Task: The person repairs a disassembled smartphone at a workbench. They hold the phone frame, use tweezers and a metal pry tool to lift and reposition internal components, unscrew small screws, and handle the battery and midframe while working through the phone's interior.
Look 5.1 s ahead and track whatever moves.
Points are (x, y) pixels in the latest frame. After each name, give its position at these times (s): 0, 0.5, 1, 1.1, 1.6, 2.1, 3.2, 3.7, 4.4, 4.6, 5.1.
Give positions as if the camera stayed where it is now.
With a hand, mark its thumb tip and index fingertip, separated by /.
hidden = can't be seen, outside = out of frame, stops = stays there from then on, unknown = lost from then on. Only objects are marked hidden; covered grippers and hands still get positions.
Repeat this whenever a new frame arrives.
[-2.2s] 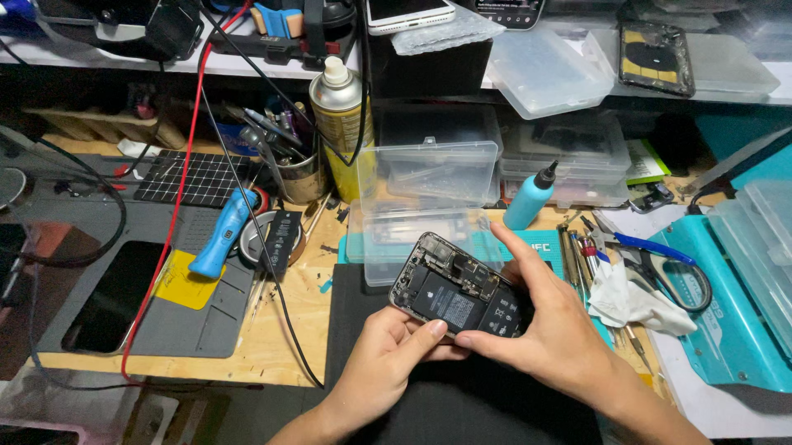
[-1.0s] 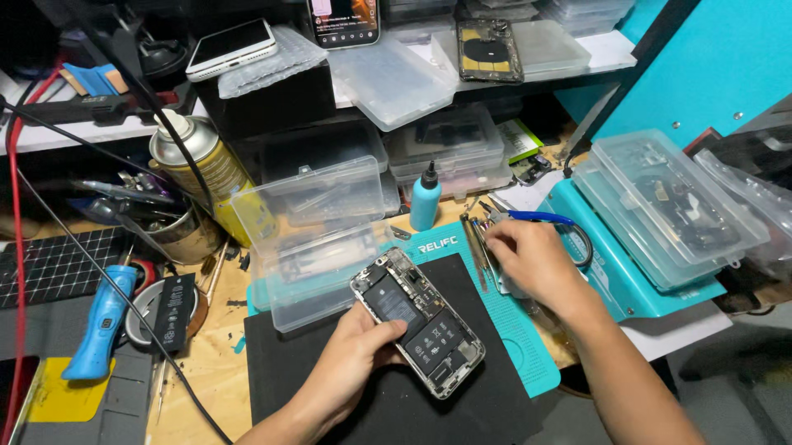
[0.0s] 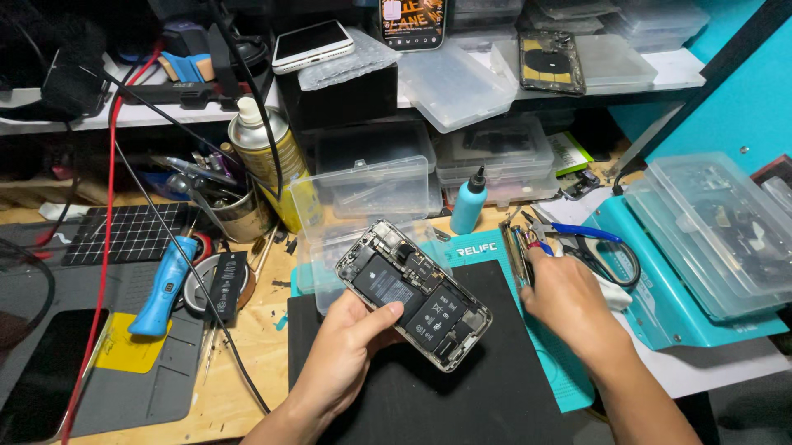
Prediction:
opened smartphone frame with battery: (413, 295) (413, 306) (404, 320) (404, 324) (421, 342) (412, 329) (434, 332) (435, 327) (433, 326) (432, 328) (437, 339)
curved metal tweezers: hidden (534, 240) (527, 263) (524, 271) (485, 288) (468, 320) (468, 309) (469, 308) (469, 308) (467, 308) (440, 320)
left hand: (396, 302)/(406, 280) (397, 304)/(409, 286) (388, 305)/(403, 289) (389, 309)/(402, 290) (405, 320)/(423, 303) (392, 309)/(411, 297) (419, 326)/(432, 315) (419, 326)/(430, 315) (418, 326)/(428, 313) (419, 327)/(427, 312) (423, 334)/(430, 319)
right hand: (529, 287)/(538, 264) (541, 271)/(540, 242) (499, 291)/(497, 277) (492, 293)/(491, 277) (468, 298)/(454, 282) (473, 312)/(445, 293) (466, 316)/(465, 295) (463, 313)/(461, 296) (464, 313)/(462, 297) (462, 314)/(460, 299) (452, 327)/(444, 309)

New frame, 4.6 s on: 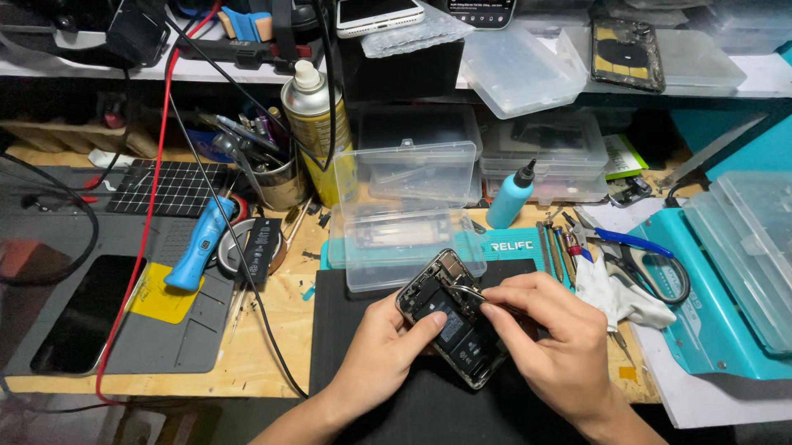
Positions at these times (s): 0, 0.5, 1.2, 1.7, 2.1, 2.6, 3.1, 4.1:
opened smartphone frame with battery: (454, 319) (458, 330) (465, 335) (461, 328) (455, 326) (444, 306) (433, 332) (475, 333)
curved metal tweezers: (495, 304) (466, 312) (480, 291) (495, 290) (495, 303) (495, 344) (510, 316) (529, 288)
left hand: (440, 316)/(450, 303) (445, 323)/(453, 310) (446, 319)/(460, 305) (428, 299)/(452, 296) (413, 285)/(443, 291) (407, 291)/(424, 281) (407, 343)/(399, 277) (449, 333)/(434, 282)
right hand: (489, 310)/(489, 294) (476, 321)/(472, 302) (482, 299)/(485, 285) (494, 297)/(500, 281) (486, 309)/(492, 287) (494, 336)/(479, 337) (509, 310)/(493, 312) (516, 304)/(498, 289)

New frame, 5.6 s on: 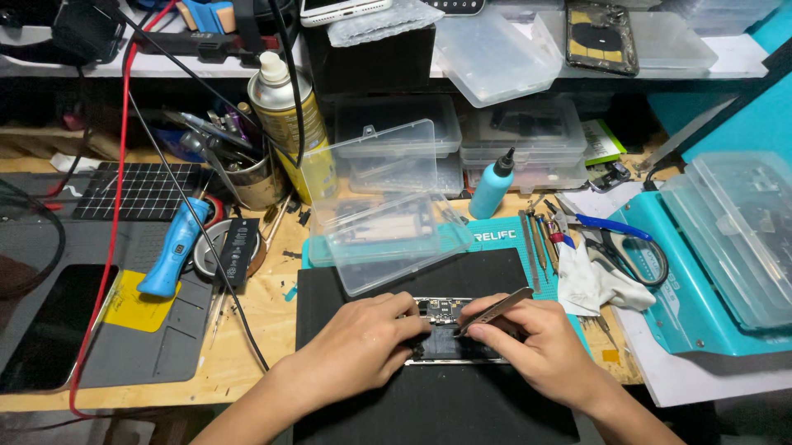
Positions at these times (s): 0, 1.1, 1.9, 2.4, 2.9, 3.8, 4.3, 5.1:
opened smartphone frame with battery: (458, 331) (453, 330) (448, 331) (451, 330) (448, 332) (448, 332) (442, 335) (442, 335)
curved metal tweezers: (493, 311) (477, 326) (489, 298) (503, 291) (483, 322) (448, 305) (452, 300) (454, 300)
black flex cable component: (425, 323) (425, 323) (425, 323) (421, 335) (408, 318) (414, 311) stops
left hand: (408, 356)/(423, 333) (404, 343)/(404, 325) (395, 338)/(401, 302) (412, 351)/(392, 341) (401, 324)/(391, 324) (408, 307)/(397, 312) (400, 341)/(394, 333) (401, 359)/(400, 334)
right hand: (479, 331)/(468, 318) (462, 342)/(452, 330) (473, 317)/(462, 309) (485, 314)/(475, 302) (466, 338)/(459, 330) (431, 319)/(433, 314) stops

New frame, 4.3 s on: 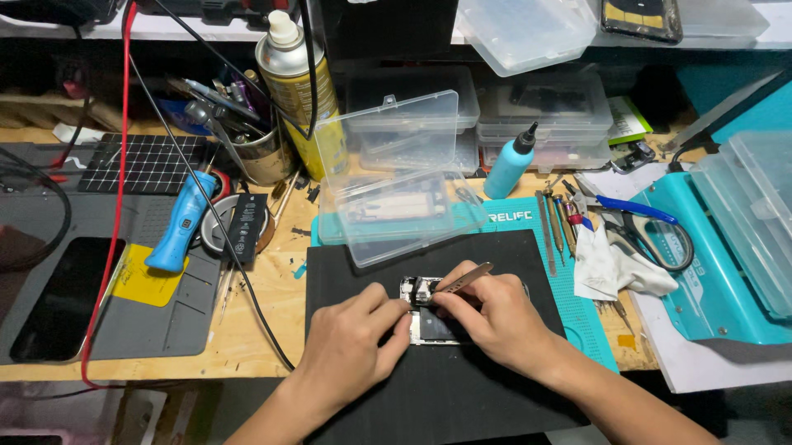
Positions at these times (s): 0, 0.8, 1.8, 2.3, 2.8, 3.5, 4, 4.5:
opened smartphone frame with battery: (452, 316) (451, 316) (469, 311) (469, 311) (469, 311) (467, 311) (458, 313) (456, 313)
curved metal tweezers: (462, 282) (463, 282) (502, 202) (432, 146) (419, 167) (525, 277) (494, 286) (483, 281)
black flex cable component: (421, 293) (423, 289) (442, 226) (381, 198) (368, 213) stops
left hand: (408, 321)/(403, 313) (409, 339)/(409, 314) (367, 257)/(362, 252) (360, 252)/(359, 244) (364, 252)/(359, 237) (433, 351)/(424, 264) (429, 347)/(419, 269) (423, 326)/(416, 262)
right hand: (441, 295)/(443, 295) (443, 295)/(443, 297) (469, 216)/(467, 214) (402, 168)/(406, 166) (399, 198)/(408, 190) (505, 289)/(498, 280) (472, 296)/(467, 287) (464, 290)/(457, 280)

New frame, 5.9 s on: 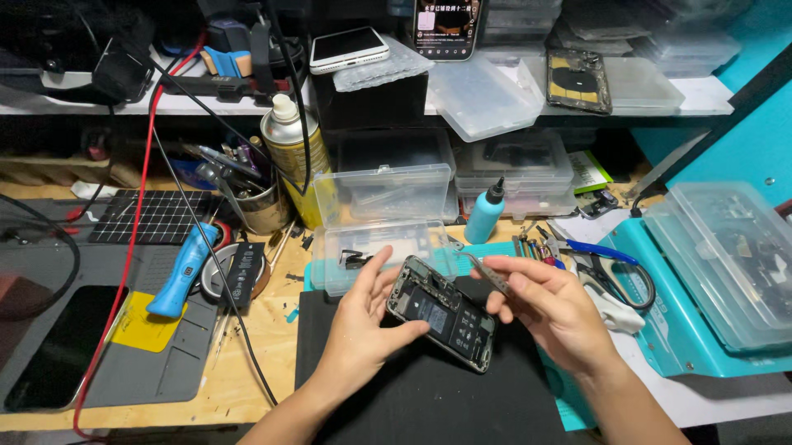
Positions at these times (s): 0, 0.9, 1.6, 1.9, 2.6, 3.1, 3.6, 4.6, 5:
opened smartphone frame with battery: (442, 314) (397, 328) (403, 329) (406, 332) stops
curved metal tweezers: (488, 274) (463, 286) (460, 282) (465, 277) (466, 278) (466, 280) (472, 280) (473, 279) (495, 279)
left hand: (426, 327)/(392, 247) (380, 320)/(384, 263) (389, 320)/(397, 270) (392, 323)/(402, 273) (392, 325)/(403, 274) (396, 327)/(406, 276) stops
right hand: (517, 278)/(488, 260) (459, 290)/(461, 280) (457, 285)/(457, 272) (468, 285)/(466, 274) (472, 287)/(470, 277) (470, 290)/(467, 279) (480, 293)/(483, 287) (480, 292)/(479, 282) (486, 286)/(484, 273)

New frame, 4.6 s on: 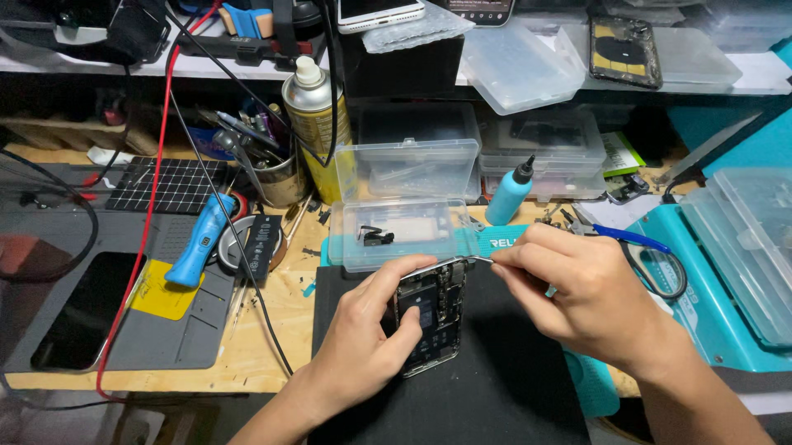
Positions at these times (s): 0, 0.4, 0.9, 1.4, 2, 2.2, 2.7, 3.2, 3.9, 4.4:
opened smartphone frame with battery: (431, 316) (428, 316) (406, 323) (421, 358) (430, 356) (432, 352) (432, 345) stops
curved metal tweezers: (495, 261) (518, 262) (555, 263) (517, 298) (510, 300) (512, 297) (537, 266) (405, 178) (419, 194) (528, 275)
small camera module: hidden hidden hidden hidden hidden hidden (488, 312) (375, 212) (372, 216) (362, 219)
left hand: (415, 311)/(427, 259) (414, 310)/(427, 257) (393, 288)/(406, 251) (450, 333)/(453, 279) (437, 389)/(456, 289) (436, 383)/(461, 285) (436, 383)/(456, 295) (368, 309)/(362, 279) (384, 318)/(375, 289) (444, 382)/(442, 291)
right hand: (502, 275)/(502, 264) (508, 269)/(507, 255) (539, 263)/(517, 248) (509, 312)/(501, 314) (496, 323)/(490, 319) (497, 319)/(494, 322) (516, 286)/(512, 286) (387, 194)/(391, 186) (402, 210)/(403, 201) (510, 296)/(508, 289)

